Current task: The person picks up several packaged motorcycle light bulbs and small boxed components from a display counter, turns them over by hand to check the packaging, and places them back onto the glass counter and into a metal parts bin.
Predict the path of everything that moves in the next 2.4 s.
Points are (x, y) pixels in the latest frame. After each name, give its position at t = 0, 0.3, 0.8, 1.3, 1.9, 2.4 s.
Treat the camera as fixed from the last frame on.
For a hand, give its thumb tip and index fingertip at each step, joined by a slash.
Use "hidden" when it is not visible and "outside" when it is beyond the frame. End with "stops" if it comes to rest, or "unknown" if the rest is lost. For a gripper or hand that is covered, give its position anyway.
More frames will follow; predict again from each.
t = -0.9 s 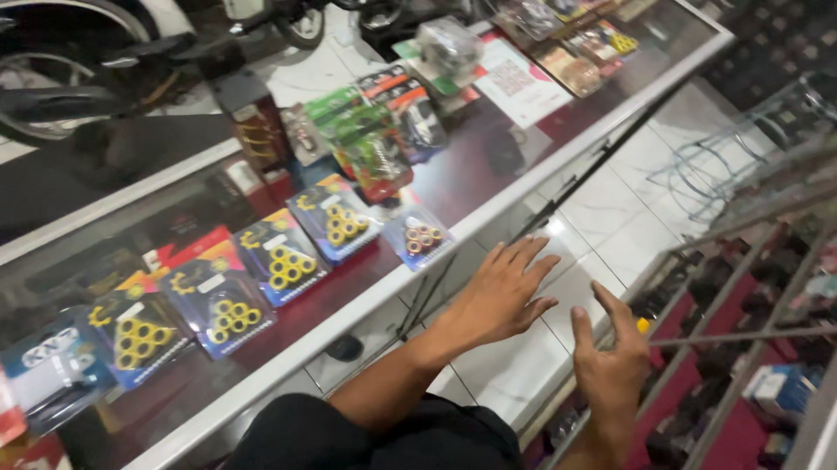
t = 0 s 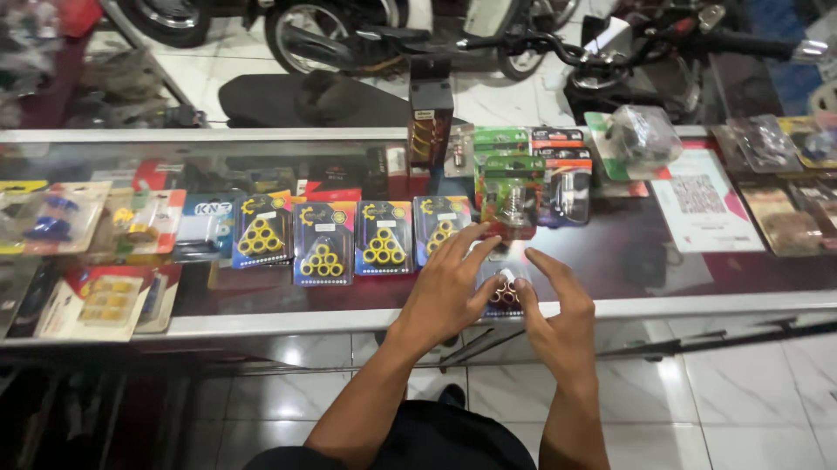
tall black product box: (430, 115) (430, 115) (430, 115) (431, 119) (418, 123) (411, 138)
left hand: (501, 281)/(497, 238) (505, 276)/(495, 236) (461, 169)/(447, 133) (434, 128)/(407, 84) (408, 134)/(403, 88) (407, 146)/(395, 84)
right hand: (520, 283)/(530, 251) (517, 259)/(523, 225) (479, 186)/(479, 154) (444, 131)/(450, 94) (423, 153)/(430, 111) (423, 167)/(420, 115)

